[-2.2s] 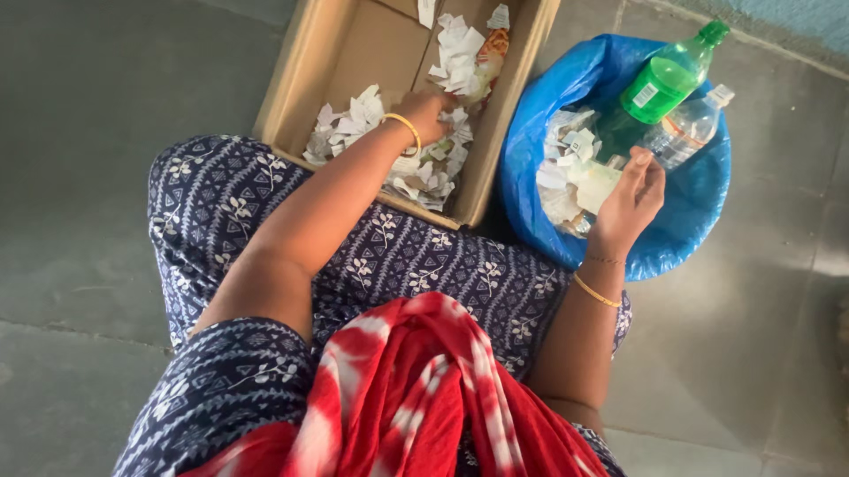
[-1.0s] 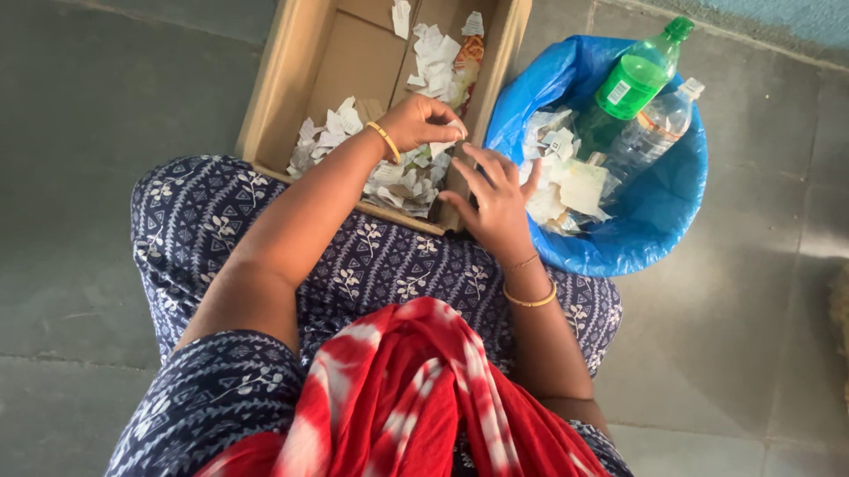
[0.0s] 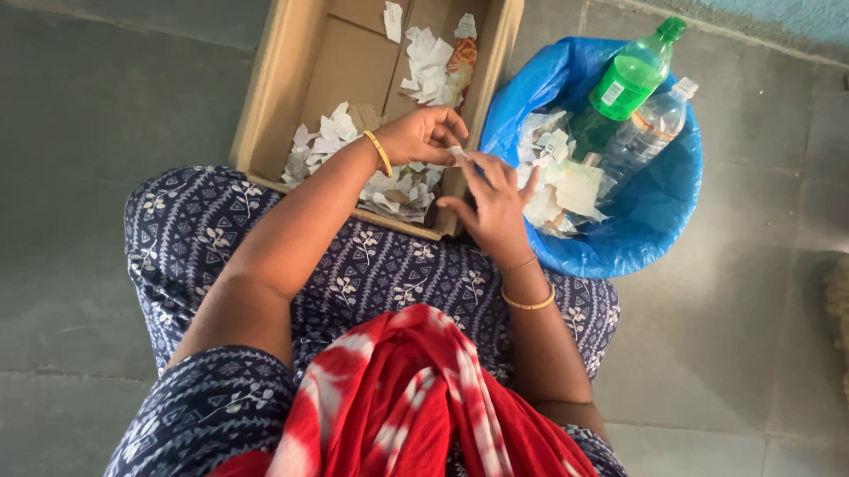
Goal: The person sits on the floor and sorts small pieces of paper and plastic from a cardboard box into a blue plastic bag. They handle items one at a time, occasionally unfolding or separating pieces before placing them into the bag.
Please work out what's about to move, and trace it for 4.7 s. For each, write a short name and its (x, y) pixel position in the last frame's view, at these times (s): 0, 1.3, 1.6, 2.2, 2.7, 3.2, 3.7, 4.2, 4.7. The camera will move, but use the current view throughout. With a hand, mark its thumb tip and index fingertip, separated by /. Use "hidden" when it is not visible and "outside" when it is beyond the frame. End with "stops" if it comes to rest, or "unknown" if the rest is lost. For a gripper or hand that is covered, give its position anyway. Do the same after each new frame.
folded white paper scrap: (456, 155) (454, 148) (458, 159) (479, 140) hidden hidden hidden hidden hidden
yellow-green wrapper: hidden hidden hidden hidden hidden hidden (432, 130) (436, 115) (438, 148)
left hand: (451, 162)/(461, 139) (450, 148)/(455, 134) (449, 160)/(459, 144) (457, 159)/(457, 162) (433, 127)/(429, 118) (420, 164)/(422, 152) (422, 127)/(417, 117) (436, 87)/(427, 105) (451, 142)/(462, 106)
right hand: (442, 202)/(462, 159) (471, 186)/(483, 161) (455, 193)/(466, 163) (505, 181)/(493, 150) (649, 169)/(603, 147) (635, 167)/(595, 147) (625, 164)/(585, 145) (611, 162)/(568, 149) (497, 182)/(502, 151)

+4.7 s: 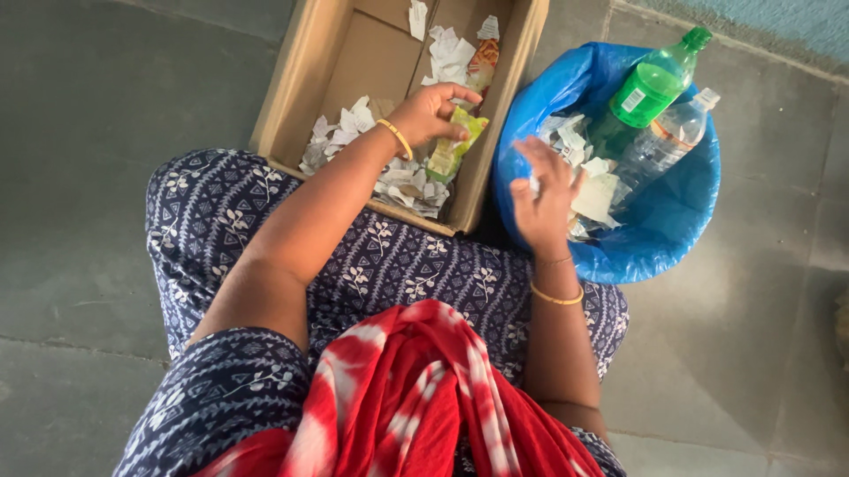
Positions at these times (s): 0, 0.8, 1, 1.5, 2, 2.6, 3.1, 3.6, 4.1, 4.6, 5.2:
yellow-green wrapper: (454, 143) (584, 130) (571, 151) stops
tiny white paper scrap: hidden hidden hidden (471, 145) (468, 149) (459, 119) (464, 137) (465, 134) (564, 131) hidden hidden
left hand: (466, 137)/(479, 101) (461, 153)/(471, 130) (460, 135)/(460, 126) (464, 150)/(478, 123) (465, 156)/(478, 133) (462, 120)/(448, 101) (465, 145)/(466, 122) (465, 141)/(465, 121) (449, 112)/(443, 106) (446, 133)/(436, 129) (450, 126)/(449, 108)
right hand: (513, 178)/(518, 148) (648, 170)/(613, 134) (648, 166)/(618, 150) (476, 190)/(479, 156) (472, 192)/(481, 151) (446, 205)/(460, 161) (441, 204)/(465, 156) (444, 203)/(464, 151) (588, 157)/(566, 148) (616, 152)/(584, 150) (541, 161)/(543, 148)

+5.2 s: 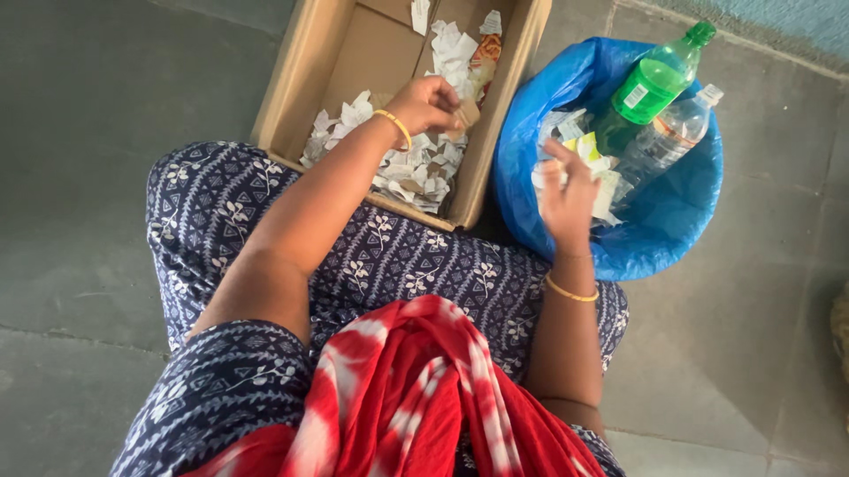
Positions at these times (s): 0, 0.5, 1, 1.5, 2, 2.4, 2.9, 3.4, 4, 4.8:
narrow brown cardboard scrap: (463, 118) (496, 140) (592, 152) stops
small white paper scrap: hidden hidden hidden (474, 135) (534, 131) hidden hidden hidden hidden hidden
left hand: (454, 123)/(453, 105) (468, 134)/(470, 128) (416, 142)/(418, 134) (466, 136)/(470, 119) (451, 145)/(457, 128) (428, 161)/(424, 153) (456, 136)/(457, 128) (460, 142)/(461, 130) (427, 146)/(408, 131) (450, 96)/(446, 87)
right hand: (546, 160)/(548, 147) (506, 181)/(510, 146) (611, 165)/(597, 137) (476, 186)/(492, 153) (515, 169)/(544, 139) (615, 153)/(621, 143) (543, 161)/(555, 146) (463, 191)/(481, 152) (555, 152)/(561, 136) (542, 158)/(550, 141)

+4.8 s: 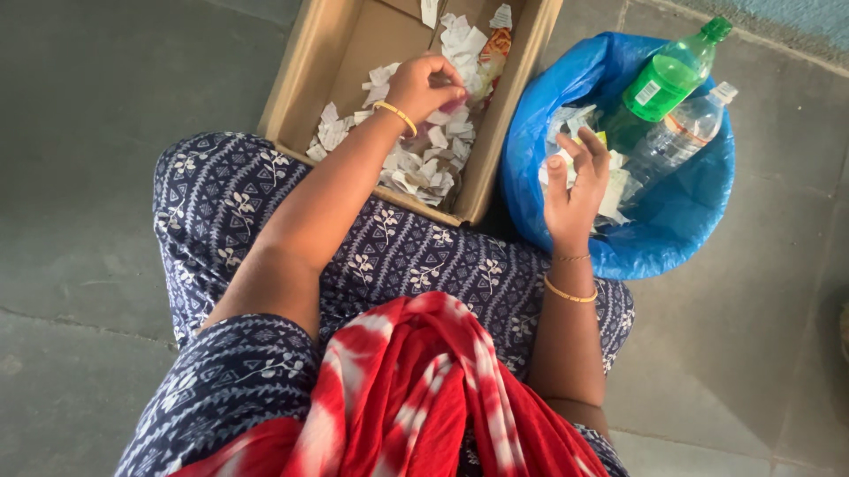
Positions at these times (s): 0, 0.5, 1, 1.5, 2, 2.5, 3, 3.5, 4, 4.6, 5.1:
pink ribbon strip: (438, 117) (485, 132) (505, 139) (660, 155) (719, 192) (651, 185) (586, 197) stops
wide brown cardboard piece: hidden hidden hidden hidden hidden hidden hidden (457, 118) (481, 145) (565, 142) (565, 142)
left hand: (460, 92)/(455, 83) (480, 139)/(489, 114) (476, 149)/(485, 132) (465, 116)/(468, 95) (459, 102)/(455, 89) (454, 95)/(449, 83) (462, 130)/(461, 123) (463, 98)/(465, 94) (470, 139)/(493, 102) (426, 151)/(438, 114) (420, 120)/(427, 108)
right hand: (553, 156)/(561, 139) (463, 190)/(479, 150) (559, 174)/(545, 138) (827, 240)/(741, 175) (786, 205)/(722, 183) (709, 173)/(639, 168) (700, 178)/(664, 163) (668, 175)/(642, 158) (475, 198)/(486, 160) (614, 164)/(596, 151) (612, 166)/(591, 153)

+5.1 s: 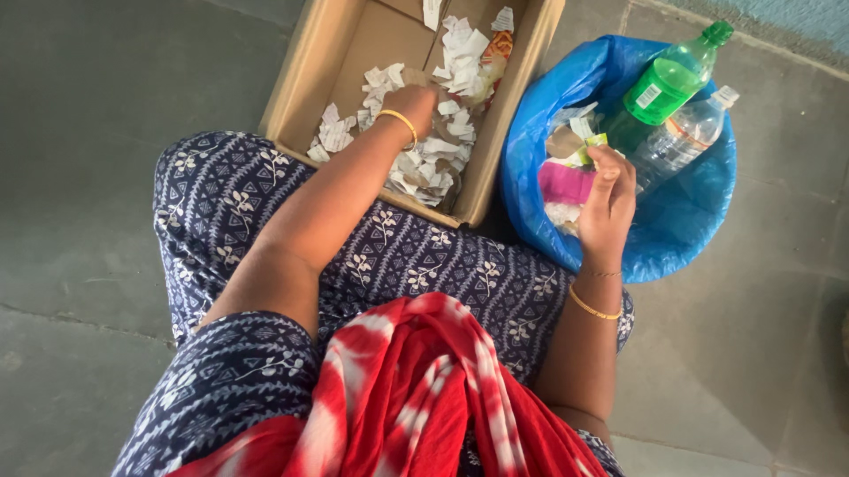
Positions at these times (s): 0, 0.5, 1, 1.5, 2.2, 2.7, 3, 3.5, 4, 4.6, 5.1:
long white paper scrap: hidden hidden hidden (454, 109) (497, 142) (583, 168) stops
left hand: (422, 120)/(429, 108) (419, 131)/(430, 106) (413, 142)/(421, 123) (447, 121)/(443, 102) (475, 136)/(481, 134) (439, 166)/(452, 151) (437, 170)/(441, 159) (443, 170)/(462, 147) (445, 168)/(455, 155) (437, 166)/(446, 149) (432, 167)/(443, 148)
right hand: (609, 165)/(590, 153) (596, 166)/(580, 153) (592, 165)/(575, 154) (586, 167)/(576, 152) (500, 187)/(518, 151) (603, 164)/(589, 152) (596, 163)/(581, 151) (616, 149)/(600, 134) (568, 142)/(573, 138) (546, 138)/(551, 133) (544, 139)/(549, 134)

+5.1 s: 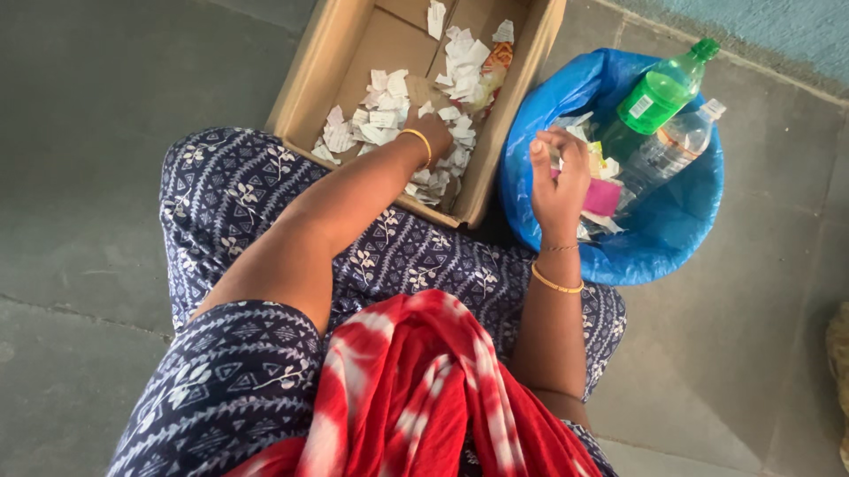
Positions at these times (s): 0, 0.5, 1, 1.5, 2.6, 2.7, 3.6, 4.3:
pointed white paper scrap: hidden hidden hidden (454, 121) (478, 153) (480, 156) (598, 152) (603, 155)
left hand: (427, 169)/(438, 151) (427, 165)/(438, 152) (431, 142)/(441, 133) (459, 121)/(453, 118) (483, 150)/(474, 148) (484, 154)/(476, 151) (450, 64)/(446, 58) (449, 146)/(445, 140)
right hand: (537, 142)/(542, 138) (534, 146)/(539, 142) (538, 145)/(542, 140) (514, 153)/(525, 146) (497, 164)/(500, 149) (490, 162)/(497, 150) (591, 167)/(608, 152) (586, 158)/(598, 149)

